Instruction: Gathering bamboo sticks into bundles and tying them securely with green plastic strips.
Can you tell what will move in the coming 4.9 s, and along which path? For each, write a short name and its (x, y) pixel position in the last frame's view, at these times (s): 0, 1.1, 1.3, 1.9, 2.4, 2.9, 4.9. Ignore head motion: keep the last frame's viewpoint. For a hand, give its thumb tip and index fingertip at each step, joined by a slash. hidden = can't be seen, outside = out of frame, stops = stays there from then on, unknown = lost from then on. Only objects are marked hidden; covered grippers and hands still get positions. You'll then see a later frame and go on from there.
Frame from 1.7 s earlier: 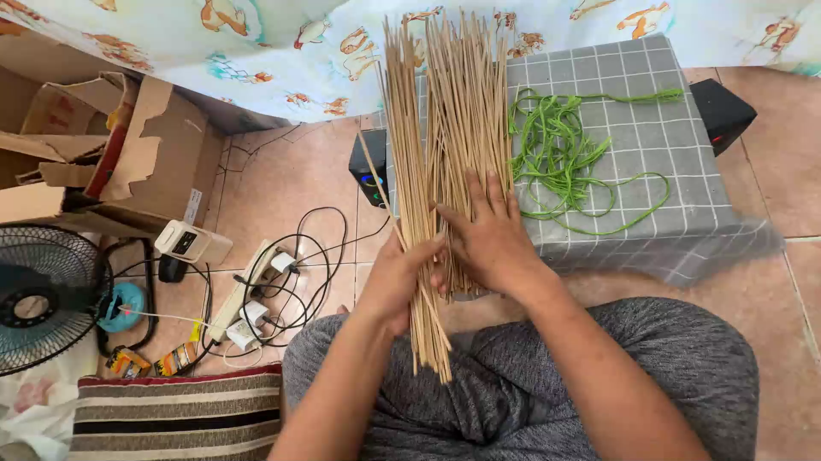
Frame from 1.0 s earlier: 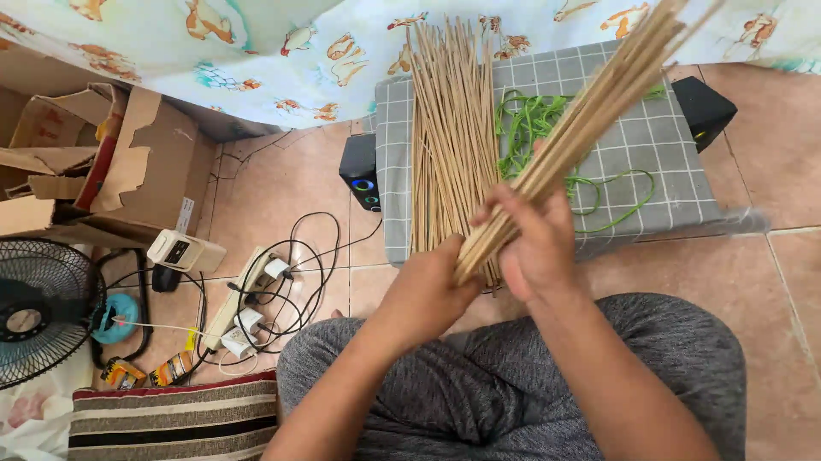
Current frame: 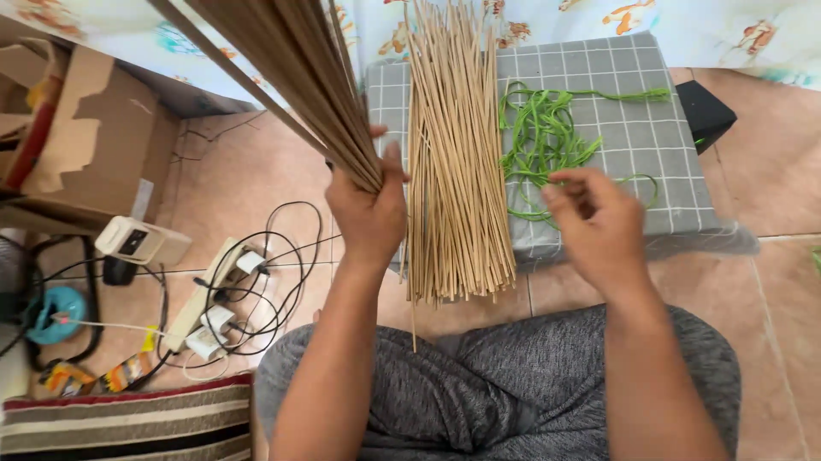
bundle of bamboo sticks: (314, 90) (330, 110) (321, 103) (306, 101) (304, 92) (361, 103) (455, 110)
small bunch of bamboo sticks: hidden (495, 166) (498, 173) (536, 117) (537, 118) hidden hidden
left hand: (389, 151)/(393, 151) (380, 142)/(383, 130) (380, 142)/(382, 132) (377, 131)/(377, 120) (380, 135)/(395, 147) (448, 162)/(446, 138) (497, 245)/(509, 223)
right hand: (543, 191)/(549, 179) (507, 224)/(518, 189) (495, 227)/(514, 187) (564, 222)/(574, 161) (612, 270)/(611, 191) (469, 235)/(455, 191) (782, 148)/(805, 132)

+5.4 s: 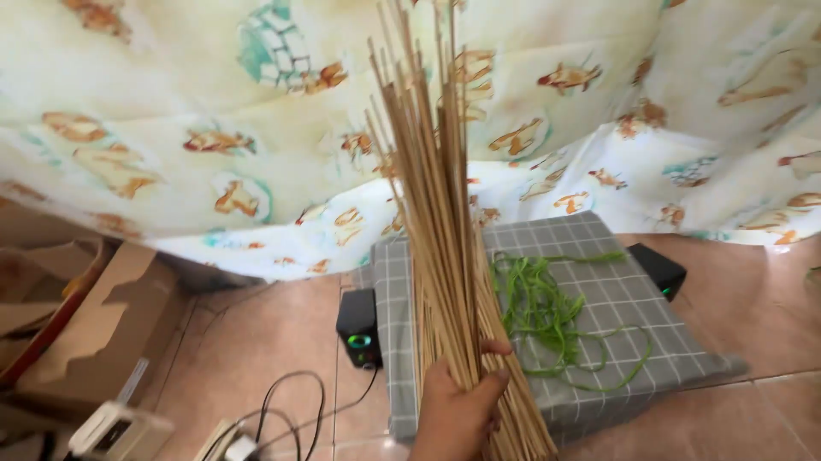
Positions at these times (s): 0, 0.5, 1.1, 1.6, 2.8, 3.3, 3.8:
bundle of bamboo sticks: (443, 250) (433, 256) (329, 233) (487, 243) (370, 259) (357, 276) (359, 279)
left hand: (496, 375)/(504, 353) (471, 338)/(479, 319) (391, 294)/(394, 283) (498, 344)/(494, 306) (423, 293)/(429, 289) (447, 311)/(452, 323) (472, 330)/(478, 336)

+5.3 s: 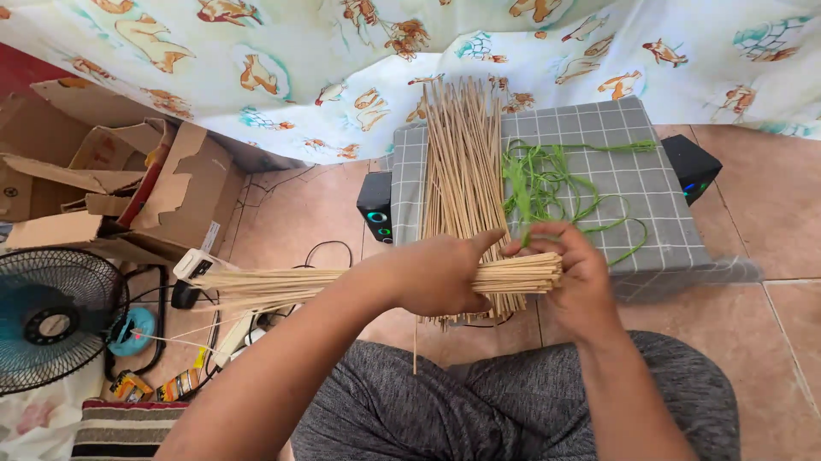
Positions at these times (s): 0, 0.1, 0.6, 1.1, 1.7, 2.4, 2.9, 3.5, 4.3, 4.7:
bundle of bamboo sticks: (378, 282) (383, 284) (384, 280) (333, 280) (321, 284) (318, 281) (292, 303) (365, 329) (330, 306) (321, 297)
green plastic strip: (523, 218) (505, 225) (499, 234) (524, 285) (509, 303) (512, 305) (474, 279) (504, 328) (505, 285) (511, 316)
left hand: (484, 309)/(488, 247) (485, 308)/(493, 240) (475, 273)/(475, 265) (482, 291)/(474, 298) (475, 289)/(467, 296) (480, 296)/(469, 302) (451, 272)/(444, 276) (474, 354)/(462, 338) (473, 289)/(463, 289) (477, 311)/(465, 316)
right hand: (527, 257)/(536, 221) (512, 272)/(518, 246) (493, 268)/(492, 282) (543, 282)/(526, 268) (535, 316)/(516, 303) (533, 322)/(515, 307) (503, 362)/(504, 353) (518, 339)/(495, 329) (500, 335)/(497, 350) (544, 316)/(534, 308)

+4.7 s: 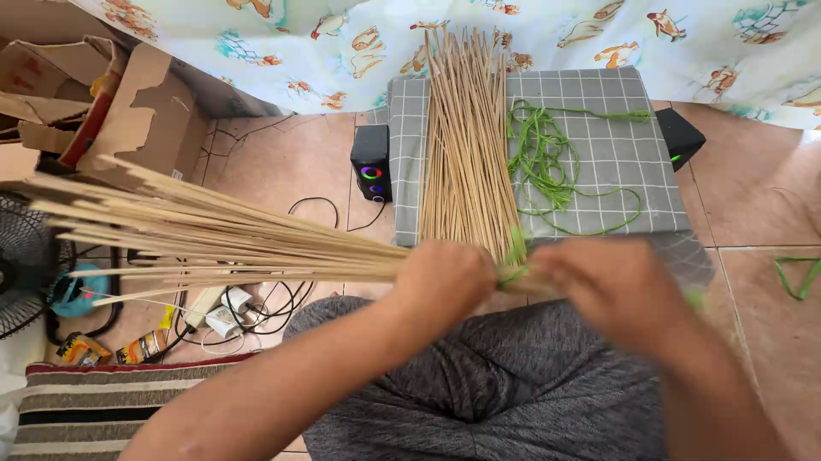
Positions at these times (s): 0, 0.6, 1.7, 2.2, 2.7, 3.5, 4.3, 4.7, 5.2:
bundle of bamboo sticks: (308, 254) (291, 269) (470, 337) (458, 305) (455, 318) (450, 314) (462, 320) (460, 319) (455, 312)
green plastic strip: (511, 273) (504, 266) (528, 254) (501, 232) (491, 241) (483, 232) (501, 235) (516, 228) (498, 226)
left hand: (473, 270)/(460, 274) (465, 252)/(452, 260) (523, 240)/(519, 255) (488, 202)/(484, 217) (507, 220)/(506, 221) (472, 212)/(462, 231) (501, 243)/(502, 229) (502, 225)/(506, 216) (480, 234)/(492, 236)
right hand: (550, 270)/(538, 264) (532, 289)/(520, 272) (560, 218)/(561, 229) (559, 202)/(532, 210) (511, 242)/(489, 209) (486, 233)/(483, 230) (516, 213)/(512, 223) (516, 216)/(514, 226) (510, 233)/(543, 187)

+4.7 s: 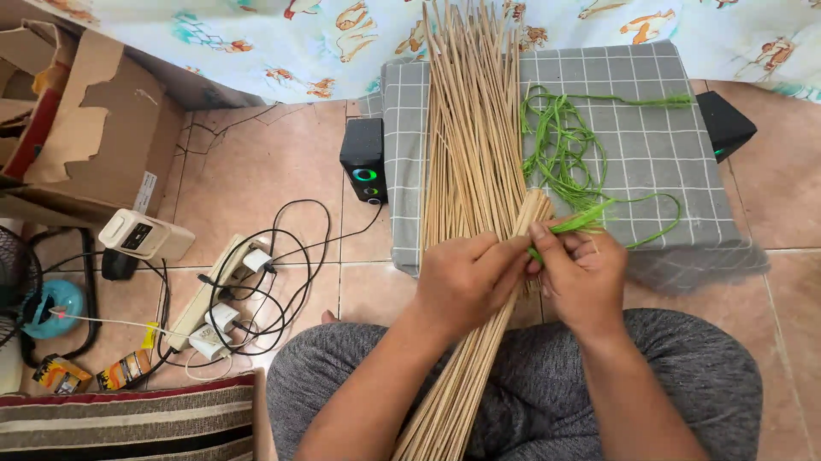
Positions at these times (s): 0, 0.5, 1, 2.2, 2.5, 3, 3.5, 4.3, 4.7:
bundle of bamboo sticks: (472, 352) (468, 346) (464, 349) (461, 349) (477, 352) (723, 257) (757, 164) (693, 141) (729, 134)
green plastic strip: (539, 246) (519, 243) (517, 246) (498, 255) (517, 255) outside (793, 299) (676, 267) (698, 265)
left hand: (524, 248)/(529, 238) (497, 256)/(510, 257) (497, 254)/(510, 257) (467, 227)/(481, 212) (484, 239)/(500, 220) (425, 198)/(434, 181) (453, 206)/(459, 191) (466, 207)/(468, 193) (467, 210)/(465, 192)
right hand: (538, 228)/(535, 238) (531, 250)/(575, 199) (510, 258)/(516, 240) (539, 273)/(540, 272) (541, 273)/(517, 264) (814, 360)/outside (759, 285)/(798, 250) (688, 216)/(720, 205) (717, 213)/(745, 206)

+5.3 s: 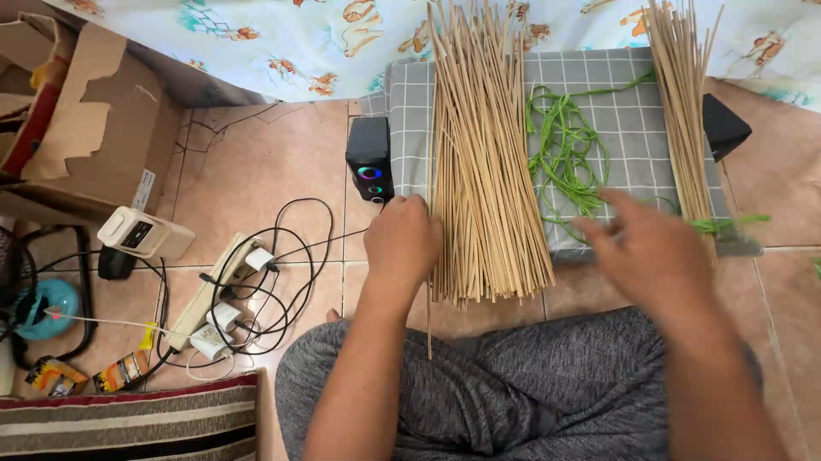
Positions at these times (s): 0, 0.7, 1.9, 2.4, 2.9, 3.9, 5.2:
large pile of loose bamboo sticks: (485, 160) (476, 160) (483, 153) (488, 151) (499, 150) (528, 164) (497, 169)
left hand: (427, 221)/(418, 223) (462, 205)/(430, 178) (461, 212)/(439, 163) (458, 216)/(441, 158) (451, 221)/(442, 163) (440, 216)/(418, 165) (469, 220)/(447, 208)
right hand: (587, 222)/(609, 190) (493, 233)/(507, 199) (488, 234)/(477, 205) (482, 240)/(476, 207) (480, 236)/(470, 216) (479, 242)/(479, 208) (494, 238)/(477, 208)

